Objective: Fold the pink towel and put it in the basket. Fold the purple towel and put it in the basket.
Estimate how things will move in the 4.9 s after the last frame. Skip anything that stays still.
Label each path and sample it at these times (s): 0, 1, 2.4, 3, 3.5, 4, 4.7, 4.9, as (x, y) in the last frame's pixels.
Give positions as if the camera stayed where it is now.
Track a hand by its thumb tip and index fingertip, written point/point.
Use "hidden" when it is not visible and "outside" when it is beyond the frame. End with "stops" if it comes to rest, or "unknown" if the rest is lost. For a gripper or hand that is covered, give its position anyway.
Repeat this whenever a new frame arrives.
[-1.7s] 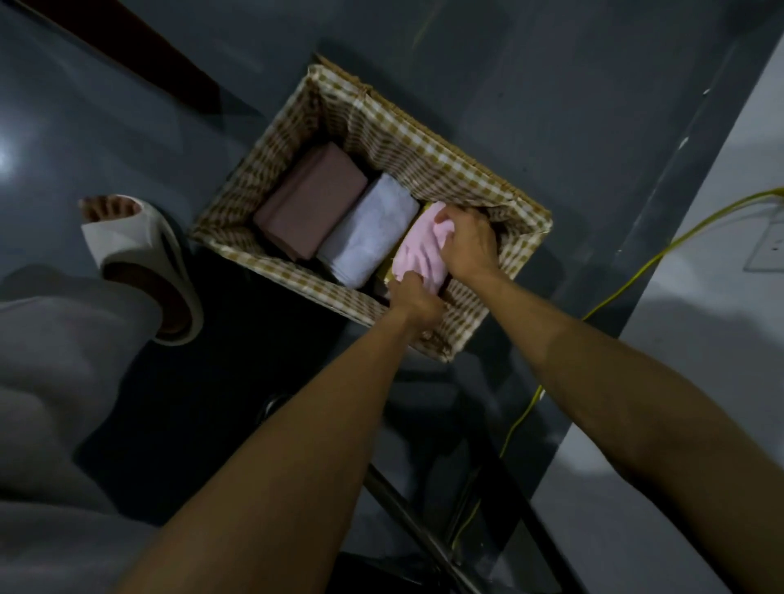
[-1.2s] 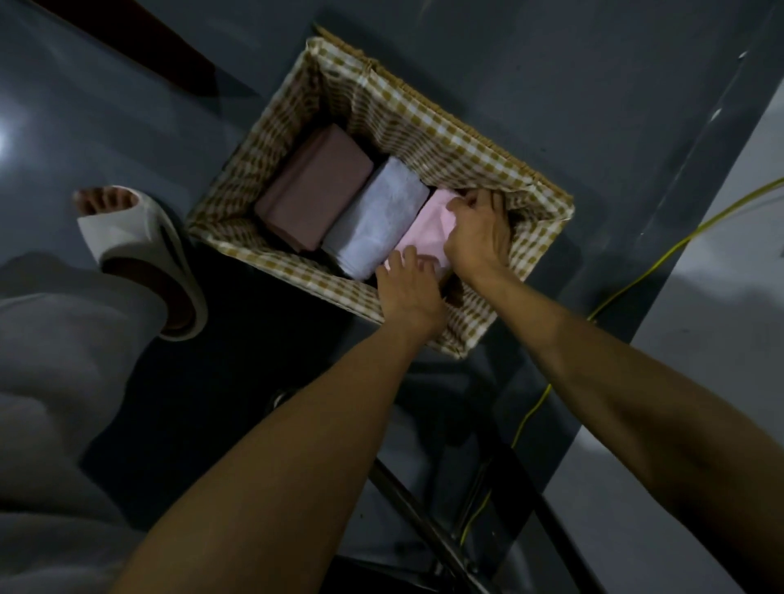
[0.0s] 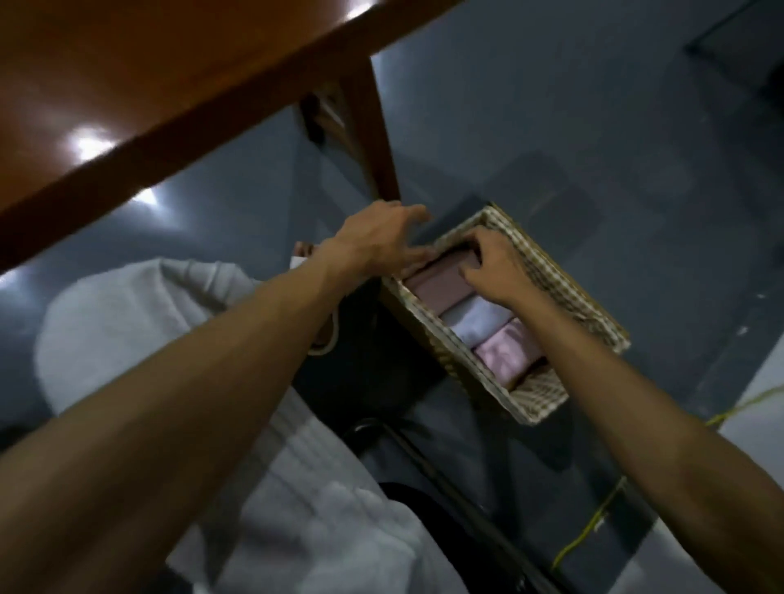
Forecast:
left hand: (434, 249)/(427, 214) outside outside outside outside outside outside outside
right hand: (461, 267)/(467, 247) outside outside outside outside outside outside outside

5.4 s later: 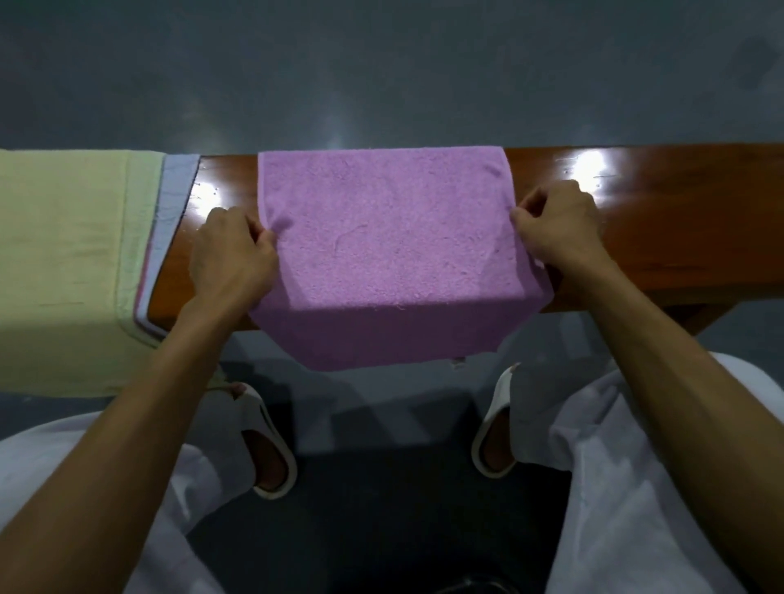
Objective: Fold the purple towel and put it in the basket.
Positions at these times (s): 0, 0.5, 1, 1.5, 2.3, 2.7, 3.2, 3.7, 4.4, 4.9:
purple towel: (394, 242) (389, 242) (389, 238) (395, 235) (390, 45) (387, 169) (387, 238) stops
left hand: (281, 221)/(264, 236) (270, 227)/(264, 190) (262, 232)/(256, 212) (254, 208)/(248, 208) (185, 19)/(193, 0) (249, 189)/(254, 181) (266, 321)/(261, 325) (267, 209)/(248, 216) (259, 187)/(241, 192) (380, 238)/(326, 172)
right hand: (517, 201)/(519, 210) (504, 219)/(507, 186) (516, 209)/(519, 189) (531, 192)/(528, 190) (598, 7)/outside (538, 183)/(527, 175) (531, 303)/(540, 304) (506, 203)/(522, 205) (529, 201)/(532, 201) (410, 227)/(423, 182)

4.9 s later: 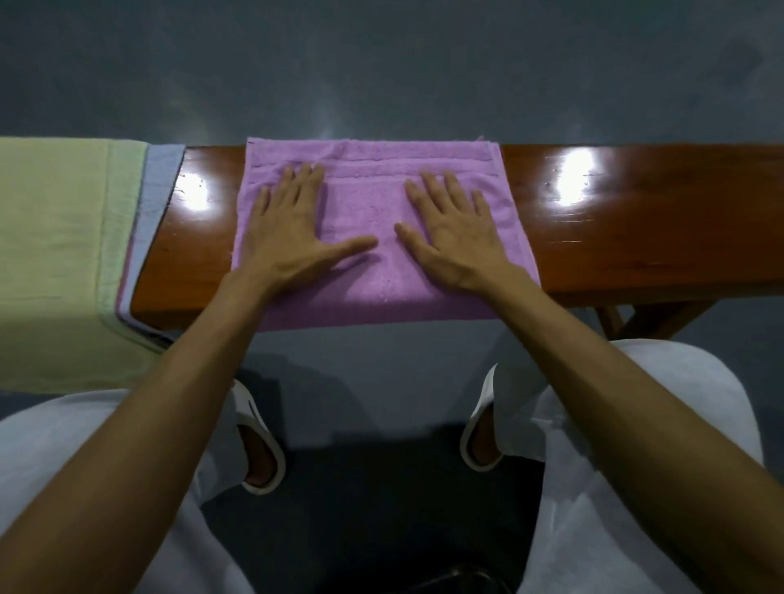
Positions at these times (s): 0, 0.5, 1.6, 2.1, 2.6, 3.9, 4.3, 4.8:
purple towel: (377, 230) (379, 233) (382, 232) (381, 232) (382, 233) (375, 123) (379, 229) (380, 223)
left hand: (371, 234)/(316, 165) (328, 228)/(284, 177) (267, 203)/(245, 207) (272, 220)/(246, 186) (258, 212)/(259, 191) (188, 89)/(174, 99) (272, 255)/(246, 255) (259, 193)/(229, 162)
right hand: (401, 222)/(414, 177) (446, 210)/(469, 172) (487, 198)/(494, 200) (493, 201)/(505, 168) (492, 209)/(490, 190) (560, 77)/(568, 98) (507, 242)/(520, 234) (489, 177)/(512, 147)

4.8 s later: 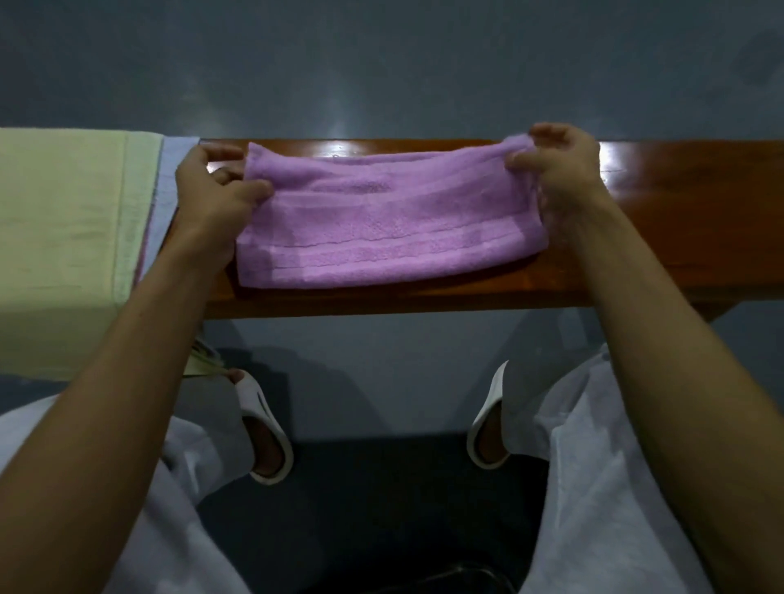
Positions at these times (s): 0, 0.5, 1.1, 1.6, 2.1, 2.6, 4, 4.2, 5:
purple towel: (392, 218) (383, 214) (390, 212) (386, 225) (387, 224) (406, 219) (349, 219) (346, 219) (356, 221)
left hand: (272, 186)/(243, 155) (355, 193)/(330, 148) (349, 205)/(312, 161) (344, 221)/(299, 172) (360, 223)/(340, 188) (398, 229)/(381, 194) (293, 205)/(282, 214) (320, 172)/(293, 157) (335, 196)/(297, 164)
right hand: (504, 173)/(528, 142) (437, 189)/(463, 138) (458, 186)/(481, 151) (455, 203)/(473, 162) (491, 192)/(530, 173) (521, 179)/(528, 184) (388, 175)/(406, 120) (362, 188)/(374, 127) (376, 195)/(395, 153)

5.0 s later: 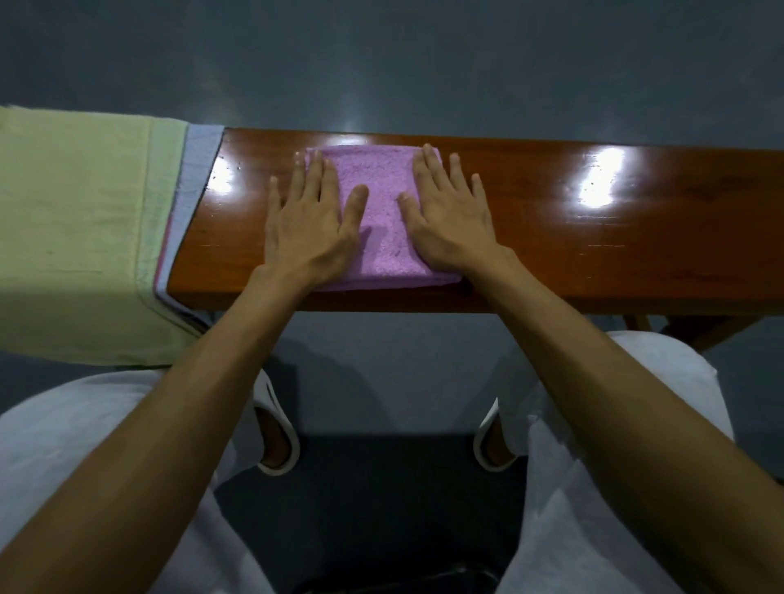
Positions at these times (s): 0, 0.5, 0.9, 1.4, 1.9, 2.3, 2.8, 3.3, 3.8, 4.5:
left hand: (362, 191)/(323, 156) (334, 172)/(324, 151) (314, 222)/(322, 205) (334, 315)/(327, 228) (329, 252)/(326, 227) (323, 201)/(332, 209) (308, 193)/(318, 224) (332, 198)/(322, 209) (385, 232)/(370, 191) (339, 233)/(324, 197)
right hand: (402, 191)/(423, 149) (425, 177)/(433, 140) (432, 235)/(430, 200) (418, 308)/(421, 231) (446, 253)/(449, 242) (449, 190)/(453, 195) (429, 176)/(446, 208) (426, 174)/(445, 215) (383, 253)/(383, 190) (436, 228)/(430, 196)

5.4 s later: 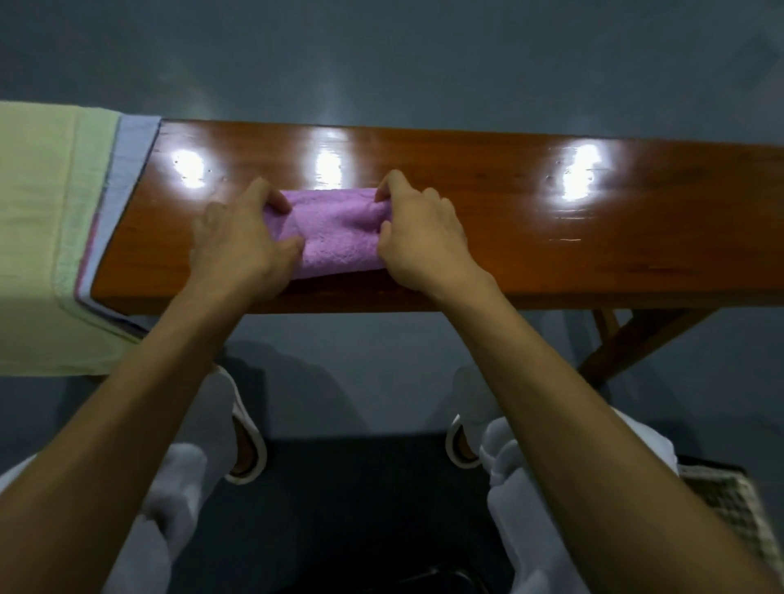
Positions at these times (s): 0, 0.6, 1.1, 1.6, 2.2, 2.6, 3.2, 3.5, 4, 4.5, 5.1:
purple towel: (333, 230) (350, 229) (378, 222) (427, 246) (571, 287) (684, 335) (751, 498) (713, 532) (660, 501) (642, 496) (645, 495)
left hand: (304, 235)/(289, 205) (304, 230)/(306, 200) (312, 228)/(337, 211) (378, 249)/(402, 228) (509, 291)/(543, 264) (622, 343)/(658, 308) (722, 523)/(730, 490) (700, 570)/(686, 527) (676, 540)/(637, 508) (639, 565)/(635, 518) (662, 546)/(635, 501)
right hand: (390, 223)/(380, 195) (397, 219)/(376, 184) (457, 217)/(434, 205) (507, 252)/(471, 212) (642, 298)/(626, 251) (743, 355)/(744, 307) outside/(768, 474) (757, 551)/(726, 512) (690, 521)/(689, 510) (672, 542)/(675, 528) (668, 525)/(672, 509)

